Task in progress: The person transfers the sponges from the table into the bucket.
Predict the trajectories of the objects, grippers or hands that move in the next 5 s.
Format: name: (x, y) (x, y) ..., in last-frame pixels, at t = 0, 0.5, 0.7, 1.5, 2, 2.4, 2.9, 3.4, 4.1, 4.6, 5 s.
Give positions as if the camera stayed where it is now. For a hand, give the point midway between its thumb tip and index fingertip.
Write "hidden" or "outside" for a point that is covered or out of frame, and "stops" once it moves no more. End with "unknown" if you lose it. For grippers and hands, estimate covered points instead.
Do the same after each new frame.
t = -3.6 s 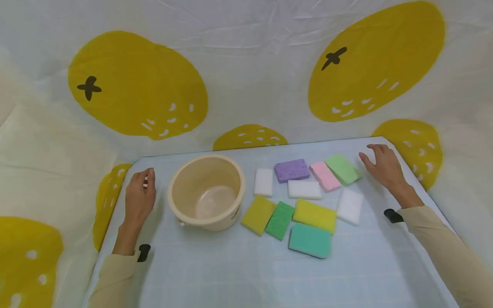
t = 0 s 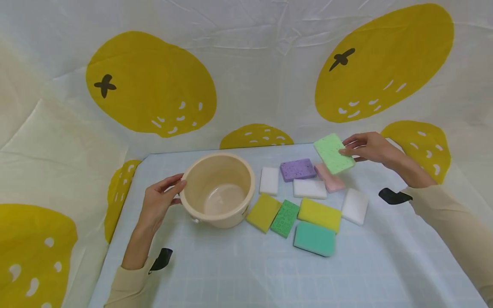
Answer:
light green sponge: (334, 154) (320, 150) (313, 151) (277, 151) (256, 153) (238, 160) (223, 176) (218, 189) (220, 201) (223, 203) (224, 203)
right hand: (343, 148) (327, 144) (321, 144) (284, 143) (261, 146) (243, 152) (226, 167) (219, 180) (218, 198) (224, 198) (217, 189)

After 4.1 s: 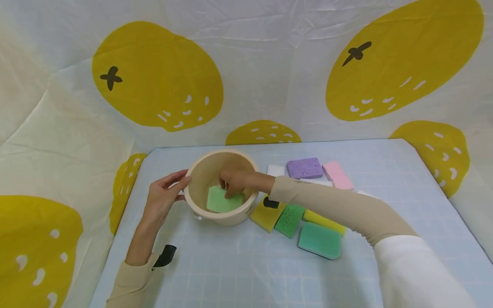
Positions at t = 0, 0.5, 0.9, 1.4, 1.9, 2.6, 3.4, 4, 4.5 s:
right hand: (223, 196) (228, 196) (222, 186) (225, 178) (234, 171) (260, 159) (270, 162) (268, 165) (268, 169)

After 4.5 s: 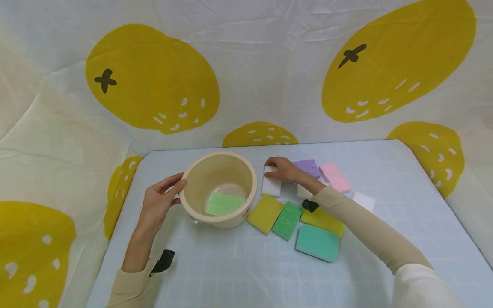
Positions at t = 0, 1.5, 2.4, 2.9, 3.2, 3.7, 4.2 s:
white sponge: (272, 181) (282, 168) (269, 149) (247, 157) (235, 165) (222, 182) (219, 196)
right hand: (265, 171) (286, 154) (278, 132) (254, 140) (241, 148) (225, 165) (217, 180)

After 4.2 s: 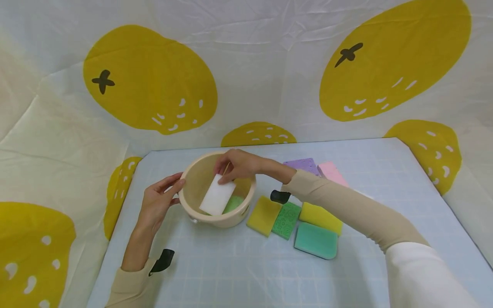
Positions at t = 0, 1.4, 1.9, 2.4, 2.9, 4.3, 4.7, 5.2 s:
white sponge: (218, 195) (227, 201) stops
yellow sponge: (264, 216) (264, 216) (264, 216) (264, 216) (264, 216) (264, 216) (266, 218) (274, 216)
right hand: (216, 180) (224, 190) (218, 183) (220, 173) (238, 165) (264, 199) (266, 204) (276, 202)

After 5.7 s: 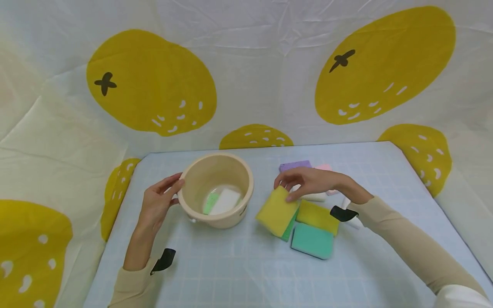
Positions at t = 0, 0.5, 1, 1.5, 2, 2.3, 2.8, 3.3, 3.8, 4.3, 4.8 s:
yellow sponge: (278, 210) (264, 187) (239, 175) (223, 179) (214, 190) (210, 193) (213, 195) stops
right hand: (282, 196) (270, 172) (247, 160) (228, 165) (215, 177) (210, 180) (217, 185) (216, 179) (221, 169) (240, 165) (257, 172)

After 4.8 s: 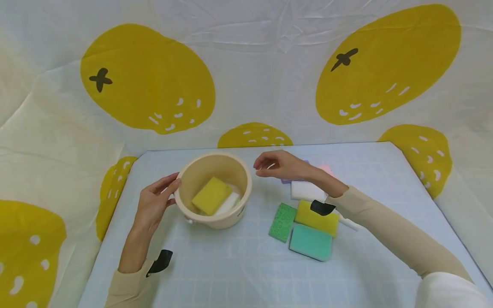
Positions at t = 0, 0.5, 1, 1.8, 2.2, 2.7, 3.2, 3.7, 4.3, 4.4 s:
dark green sponge: (283, 222) (283, 222) (283, 222) (282, 222) (284, 223) (284, 223) (282, 217) (273, 207) (252, 185) (248, 181)
right hand: (256, 172) (267, 186) (275, 201) (282, 216) (284, 217) (287, 215) (288, 208) (283, 197) (264, 175) (260, 172)

